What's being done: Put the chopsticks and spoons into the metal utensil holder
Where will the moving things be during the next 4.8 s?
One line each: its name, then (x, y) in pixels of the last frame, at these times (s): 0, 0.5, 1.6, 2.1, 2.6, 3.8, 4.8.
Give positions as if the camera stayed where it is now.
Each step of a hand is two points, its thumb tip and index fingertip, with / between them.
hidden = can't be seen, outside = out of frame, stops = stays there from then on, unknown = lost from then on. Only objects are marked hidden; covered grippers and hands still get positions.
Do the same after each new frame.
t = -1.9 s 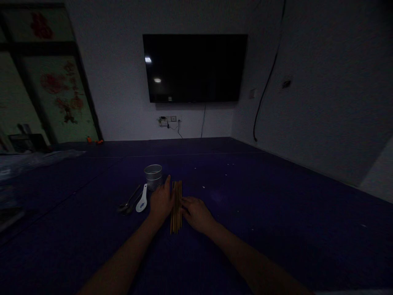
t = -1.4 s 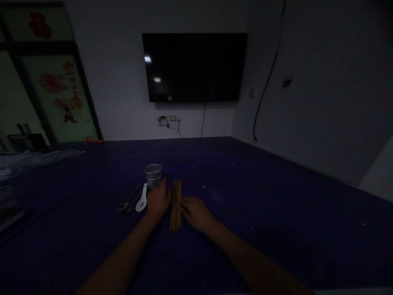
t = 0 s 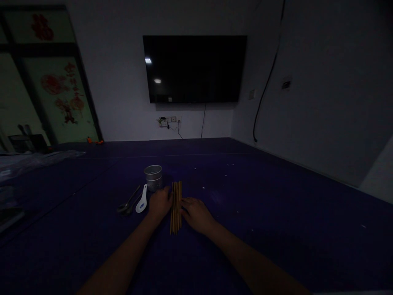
white ceramic spoon: (142, 201) (142, 201) hidden hidden hidden (179, 202) (186, 202)
left hand: (172, 194)/(170, 192) (173, 194)/(171, 195) (146, 191)/(143, 189) (144, 192)/(144, 189) (152, 194)/(152, 192) (181, 189)/(175, 188) (181, 199)/(175, 199)
right hand: (181, 211)/(176, 208) (181, 211)/(177, 209) (180, 211)/(177, 208) (181, 211)/(177, 208) (180, 211)/(175, 207) (183, 204)/(178, 205) (191, 204)/(188, 208)

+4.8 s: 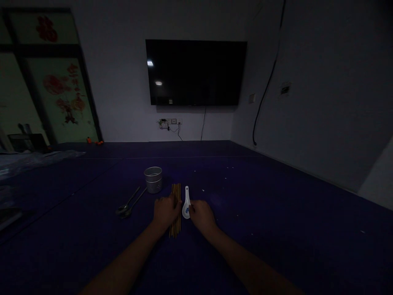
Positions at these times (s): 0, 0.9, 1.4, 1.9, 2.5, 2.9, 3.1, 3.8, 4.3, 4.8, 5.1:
shorter metal spoon: (127, 203) (127, 203) (127, 203) (127, 203) (131, 188) (132, 180) (143, 168) (183, 189) (199, 190) (199, 200) (196, 202)
left hand: (181, 202)/(174, 201) (180, 202)/(175, 202) (170, 197)/(166, 199) (141, 192)/(139, 192) (132, 197)/(131, 196) (131, 187)/(131, 183) (139, 179)/(139, 170) (180, 193)/(182, 195) (165, 192)/(166, 194) (160, 197)/(159, 198) (157, 199)/(154, 204)
right hand: (191, 207)/(187, 210) (188, 208)/(186, 211) (188, 201)/(188, 202) (188, 203)/(186, 203) (188, 203)/(185, 205) (188, 203)/(185, 205) (188, 202)/(185, 202) (183, 209)/(181, 211) (199, 198)/(197, 203) (203, 205)/(203, 211) (200, 208)/(203, 213)

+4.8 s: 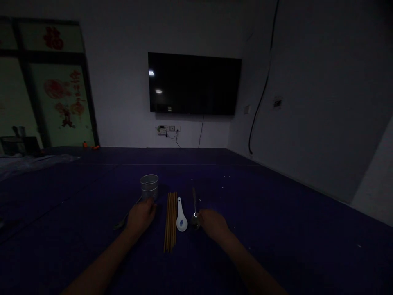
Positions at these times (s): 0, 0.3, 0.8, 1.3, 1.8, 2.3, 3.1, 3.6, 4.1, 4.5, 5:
long metal spoon: (124, 220) (124, 220) (124, 220) (137, 202) (137, 201) (125, 184) (209, 205) (209, 202) (205, 212) (203, 214) (201, 214)
left hand: (155, 206)/(154, 207) (152, 208)/(148, 213) (144, 207)/(142, 205) (134, 208)/(131, 207) (130, 208)/(132, 209) (123, 195)/(126, 188) (185, 217)/(191, 207) (172, 212)/(180, 209) (175, 215)/(181, 215) (172, 214)/(177, 214) (189, 229)/(186, 205)
right hand: (199, 215)/(199, 222) (196, 218)/(198, 224) (196, 217)/(198, 224) (196, 218)/(197, 224) (195, 216)/(197, 223) (195, 205)/(198, 211) (206, 203)/(192, 206) (214, 190)/(207, 196) (202, 197)/(202, 211) (199, 205)/(199, 215) (201, 215)/(195, 213)

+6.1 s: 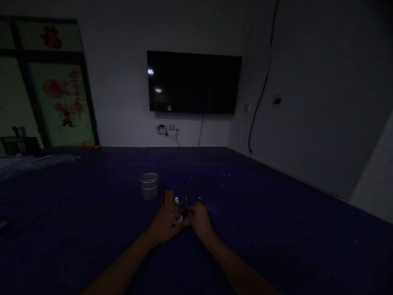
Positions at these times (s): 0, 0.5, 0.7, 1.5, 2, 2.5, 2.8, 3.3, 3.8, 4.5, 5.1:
long metal spoon: (190, 211) (191, 208) (190, 208) (191, 208) (193, 200) stops
metal utensil holder: (149, 186) (149, 186) (149, 186) (149, 186) (149, 186) (148, 185) (151, 184) (184, 199) (216, 192) (214, 194) (213, 196)
left hand: (187, 225)/(187, 212) (189, 231)/(190, 212) (189, 231)/(190, 214) (187, 227)/(187, 214) (167, 199)/(168, 186) (150, 193)/(152, 185) (153, 192)/(155, 190) (175, 213)/(181, 207) (169, 202)/(168, 205) (164, 206)/(163, 207) (166, 207)/(164, 206)
right hand: (191, 211)/(186, 216) (195, 211)/(189, 213) (196, 211)/(190, 213) (195, 208)/(190, 208) (189, 210)/(184, 205) (188, 210)/(182, 208) (188, 210)/(184, 203) (183, 209)/(194, 185) (205, 195)/(220, 188) (204, 198)/(223, 187) (207, 191)/(234, 179)

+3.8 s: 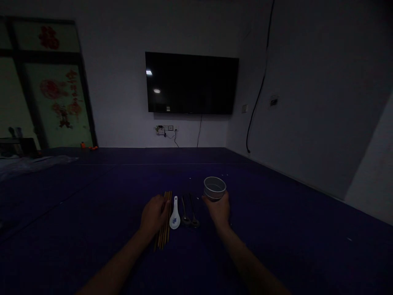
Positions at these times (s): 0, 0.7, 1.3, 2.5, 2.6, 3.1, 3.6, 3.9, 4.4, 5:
left hand: (168, 203)/(167, 206) (163, 207)/(162, 207) (165, 208)/(163, 207) (161, 207)/(163, 207) (161, 207)/(163, 207) (161, 207)/(162, 206) (157, 208)/(157, 206) (158, 207)/(154, 208) (160, 209)/(155, 213) (158, 208)/(155, 214)
right hand: (204, 196)/(219, 188) (202, 198)/(222, 187) (205, 191)/(232, 179) (179, 216)/(176, 216) stops

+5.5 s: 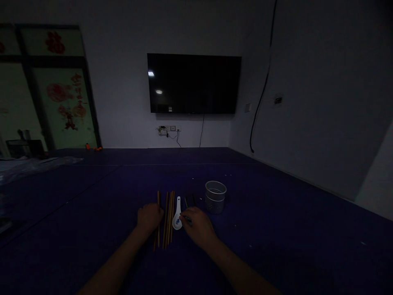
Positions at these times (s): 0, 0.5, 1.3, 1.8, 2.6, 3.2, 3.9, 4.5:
pair of wooden chopsticks: (158, 220) (158, 220) (157, 220) (158, 220) (157, 221) (156, 220) (162, 218) (172, 217)
left hand: (161, 210)/(157, 215) (160, 210)/(157, 214) (160, 211)/(156, 214) (160, 212)/(156, 215) (160, 211)/(157, 215) (159, 210)/(157, 215) (166, 206)/(166, 214) (175, 203)/(175, 212)
right hand: (181, 217)/(178, 218) (180, 220)/(177, 220) (178, 224)/(175, 224) (179, 223)/(176, 224) (179, 223)/(176, 225) (178, 224)/(175, 225) (178, 225)/(174, 225) (177, 213)/(179, 220)

